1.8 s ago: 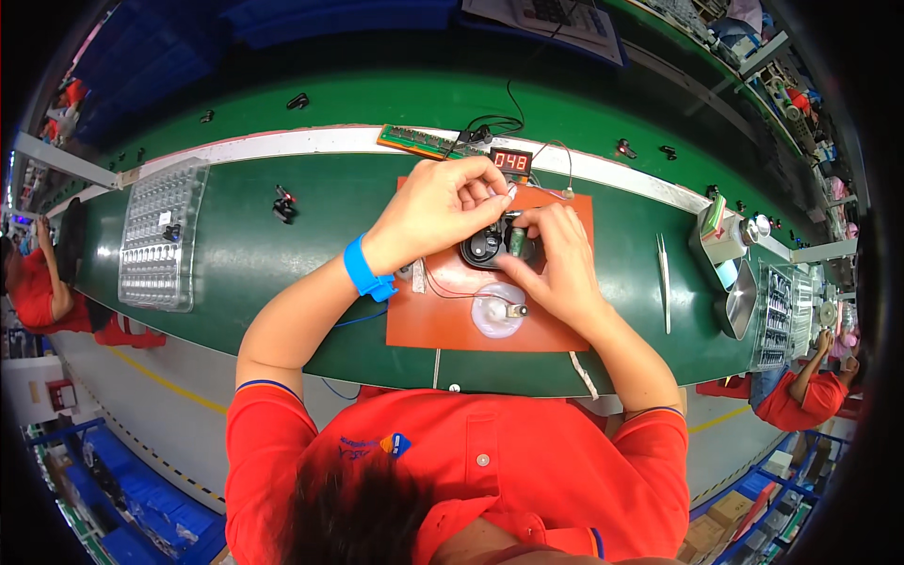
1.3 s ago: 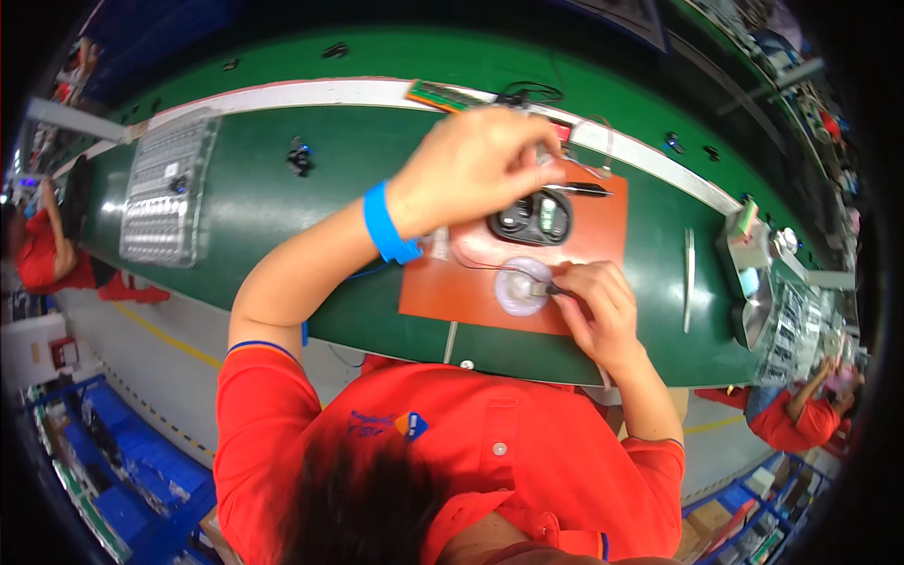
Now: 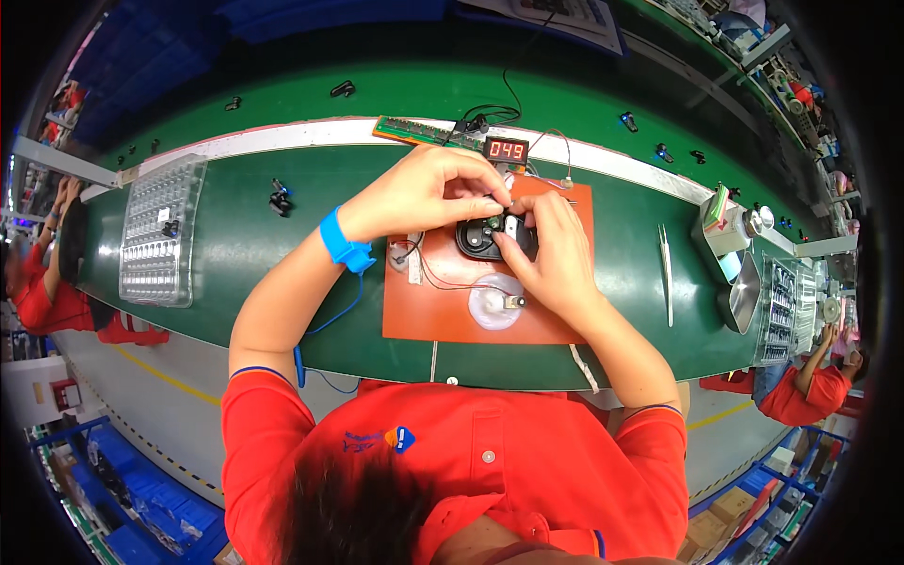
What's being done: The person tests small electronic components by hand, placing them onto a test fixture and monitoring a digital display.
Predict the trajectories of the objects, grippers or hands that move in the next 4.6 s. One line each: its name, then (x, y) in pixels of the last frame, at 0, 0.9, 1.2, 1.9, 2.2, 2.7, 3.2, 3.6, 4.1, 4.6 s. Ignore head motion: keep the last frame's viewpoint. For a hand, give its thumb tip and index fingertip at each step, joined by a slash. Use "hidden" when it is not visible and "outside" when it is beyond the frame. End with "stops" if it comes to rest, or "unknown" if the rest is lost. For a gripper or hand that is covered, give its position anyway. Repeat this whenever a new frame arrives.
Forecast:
black ear-hook earbud: (511, 226) (517, 295) (622, 129) (605, 128) stops
black ear-hook earbud: (493, 222) (511, 231) (511, 231) (509, 231) (527, 249) (511, 299) (617, 113) (667, 140) stops
black ear-hook earbud: (342, 89) (342, 89) (377, 112) (467, 179) (503, 210) (507, 220) (510, 230) (510, 230) (527, 270) (516, 300)
black ear-hook earbud: (281, 189) (281, 189) (281, 189) (281, 189) (281, 189) (281, 189) (281, 189) (292, 166) (305, 141) (496, 224)
left hand: (492, 209)/(505, 202) (439, 120)/(450, 102) (372, 93)/(391, 79) (489, 164)/(490, 149) (517, 213)/(509, 206) (541, 224)/(527, 214) (311, 185)/(297, 162) (296, 172)/(291, 152) (303, 151)/(300, 127) (484, 214)/(517, 205)
right hand: (501, 242)/(519, 214) (533, 310)/(533, 303) (609, 130)/(614, 123) (511, 251)/(519, 220) (530, 264)/(534, 244) (532, 312)/(531, 300) (608, 111)/(614, 105) (537, 219)/(542, 195) (530, 288)/(534, 265) (530, 305)/(532, 294)

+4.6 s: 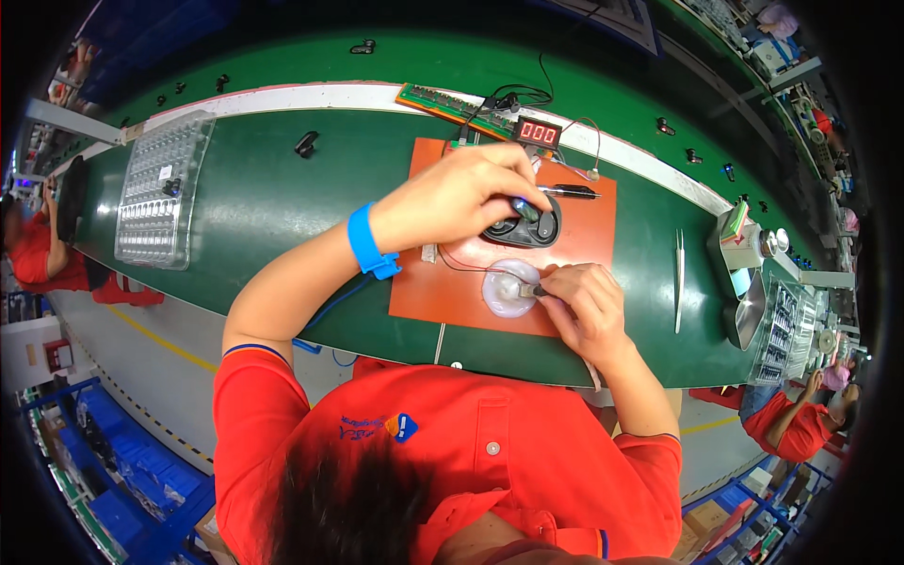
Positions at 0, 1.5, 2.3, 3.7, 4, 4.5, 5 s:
black ear-hook earbud: (537, 290) (748, 180) stops
black ear-hook earbud: (523, 208) (541, 217) (556, 270) (713, 149) stops
black ear-hook earbud: (305, 143) (305, 143) (305, 143) (309, 148) (316, 143) (536, 209) (540, 212)
black ear-hook earbud: (363, 47) (528, 116) (543, 214) (535, 215) (550, 264) (533, 290) (648, 120)
left hand: (508, 196)/(544, 191) (502, 108)/(505, 92) (544, 212)/(553, 200) (317, 152)/(312, 137) (326, 147)/(318, 130) (530, 215)/(548, 200) (509, 221)/(544, 219)
right hand: (543, 295)/(548, 284) (525, 243)/(538, 199) (554, 287)/(559, 266) (534, 234)/(545, 204) (557, 273)/(560, 251) (545, 297)/(545, 289) (642, 122)/(650, 113)

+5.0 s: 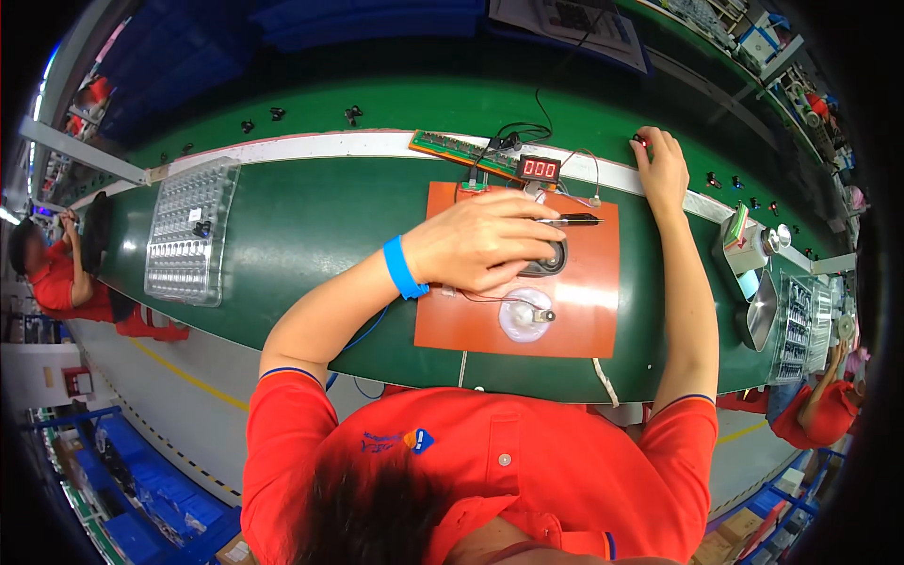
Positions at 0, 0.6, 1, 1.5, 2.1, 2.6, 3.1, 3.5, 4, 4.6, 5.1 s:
black ear-hook earbud: (539, 244) (541, 246) (548, 248) (545, 309) (637, 149) (681, 161) stops
black ear-hook earbud: (640, 140) (703, 174) stops
black ear-hook earbud: (353, 114) (366, 110) (372, 117) (536, 199) (541, 247) (543, 254) (557, 290) (550, 316) (641, 150) (662, 157) (662, 157)
black ear-hook earbud: (277, 113) (277, 113) (277, 113) (277, 113) (277, 113) (333, 104) (467, 111) (560, 227) (559, 233) (559, 239) (558, 283)
black ear-hook earbud: (247, 126) (247, 126) (247, 126) (247, 126) (247, 126) (247, 126) (247, 126) (247, 126) (247, 126) (340, 108) (413, 104)
left hand: (517, 253)/(548, 249) (360, 110)/(366, 94) (366, 118)/(375, 104) (548, 219)/(544, 206) (387, 90)/(398, 73) (324, 109)/(330, 97) (441, 126)/(455, 108) (522, 234)/(541, 226) (505, 249)/(535, 247) (343, 119)/(354, 102) (416, 102)/(410, 94)
right hand: (637, 141)/(644, 132) (540, 276)/(541, 242) (539, 263)/(546, 239) (560, 321)/(560, 309) (634, 151)/(637, 142) (546, 268)/(553, 237) (557, 302)/(560, 283) (558, 324)/(556, 316) (629, 154)/(636, 145) (531, 266)/(542, 235) (559, 301)/(561, 283)

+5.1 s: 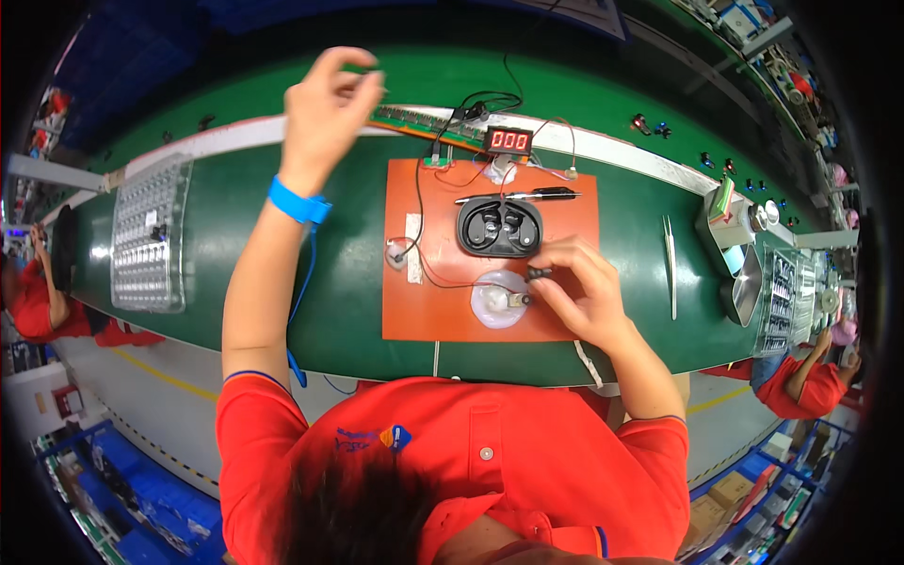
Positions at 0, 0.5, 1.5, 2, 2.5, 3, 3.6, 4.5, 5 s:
black ear-hook earbud: (538, 273) (534, 300) (716, 168) stops
black ear-hook earbud: (367, 75) (496, 173) (513, 232) (526, 244) (526, 301) (618, 118) (704, 119) stops
black ear-hook earbud: (206, 121) (206, 121) (248, 106) (414, 94) (518, 231) (517, 225) (507, 230) (531, 296) (605, 120)
left hand: (375, 74)/(370, 66) (530, 219)/(524, 210) (239, 110)/(245, 96) (404, 94)/(415, 71) (502, 219)/(524, 214) (405, 102)/(427, 93) (268, 92)/(277, 83) (286, 81)/(292, 72) (295, 87)/(303, 85)
right hand: (538, 283)/(540, 264) (536, 304)/(536, 293) (512, 255)/(515, 216) (525, 257)/(530, 230) (538, 302)/(537, 291) (610, 123)/(621, 114) (501, 254)/(512, 213) (541, 304)/(540, 292) (597, 130)/(603, 118)

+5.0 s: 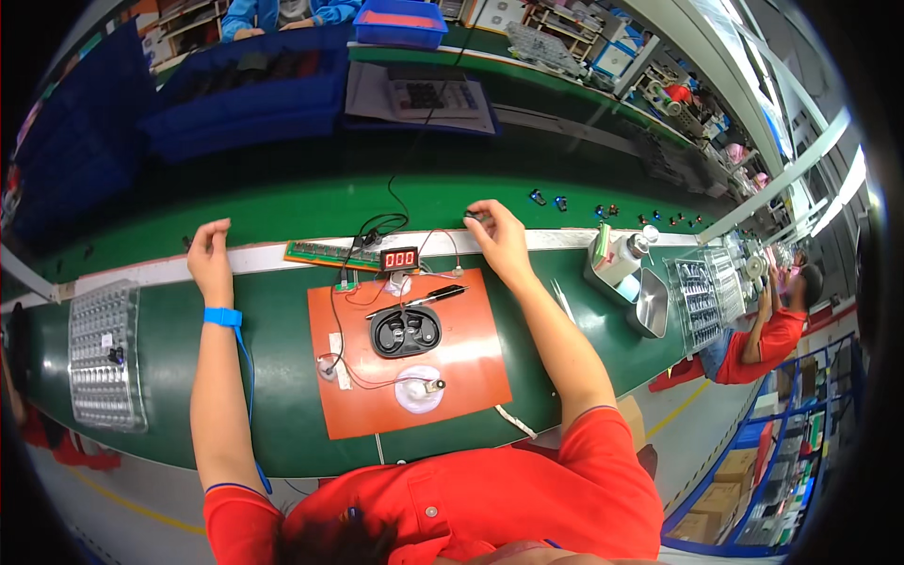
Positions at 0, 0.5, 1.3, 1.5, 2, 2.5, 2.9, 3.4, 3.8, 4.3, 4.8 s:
metal tweezers: (562, 299) (547, 287) (472, 202) (480, 207) (489, 205) (502, 208) (510, 211) (520, 212) (499, 205) (536, 209) (542, 212)
black ear-hook earbud: (473, 215) (468, 215) (468, 215) (468, 215) (468, 215) (468, 215) (468, 215) (468, 215) (512, 206) (554, 194) (554, 194)
left hand: (217, 226)/(223, 223) (216, 238)/(222, 236) (205, 252)/(211, 249) (203, 253)/(209, 251) (215, 239)/(219, 230) (224, 250)/(226, 239) (228, 250)/(230, 239) (231, 251)/(234, 241) stops
right hand: (470, 224)/(474, 212) (547, 304)/(561, 301) (497, 228)/(483, 213) (504, 233)/(491, 219) (506, 231)/(494, 217) (520, 238)/(512, 223) (525, 234)/(518, 222) (531, 236)/(527, 225) (507, 227)/(500, 216) (539, 234)/(535, 221) (545, 237)/(543, 220)

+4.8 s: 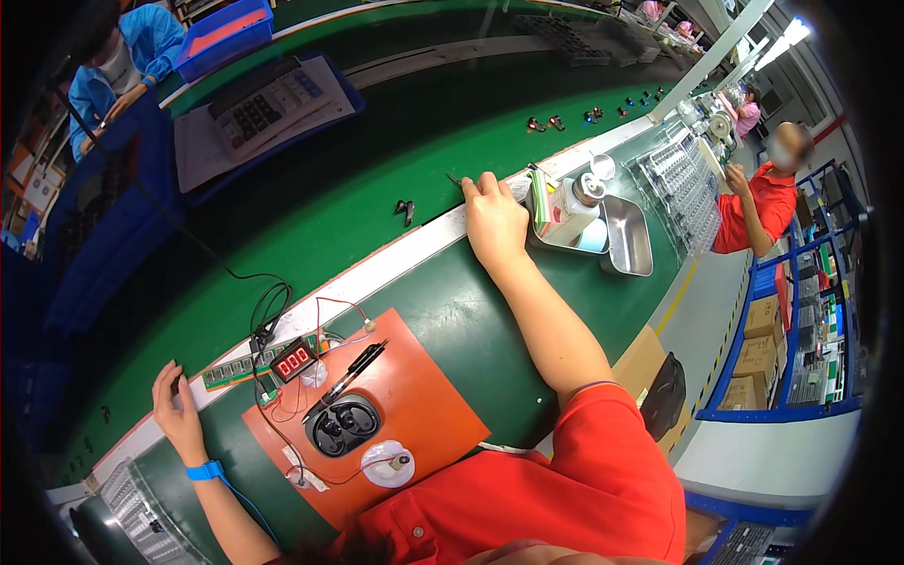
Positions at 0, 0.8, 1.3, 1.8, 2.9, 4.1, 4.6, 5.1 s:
metal tweezers: (458, 182) (654, 272) (651, 274) (552, 280) (456, 248) (479, 266) stops
black ear-hook earbud: hidden hidden hidden hidden (208, 384) (360, 412) (369, 408) (416, 440)
black ear-hook earbud: (105, 412) (105, 412) (105, 412) (105, 412) (105, 412) hidden (146, 380) (149, 393)
left hand: (178, 379)/(176, 369) (178, 378)/(176, 367) (182, 377)/(180, 366) (187, 380)/(181, 366) (196, 379)/(191, 369) (159, 364)/(151, 344) (153, 358)/(143, 344) (156, 354)/(142, 355)
right hand: (477, 199)/(468, 179) (659, 290)/(658, 268) (661, 298)/(660, 274) (569, 294)/(561, 271) (470, 255)/(465, 227) (381, 428)/(346, 404) (379, 419)/(363, 405) (430, 433)/(414, 436)

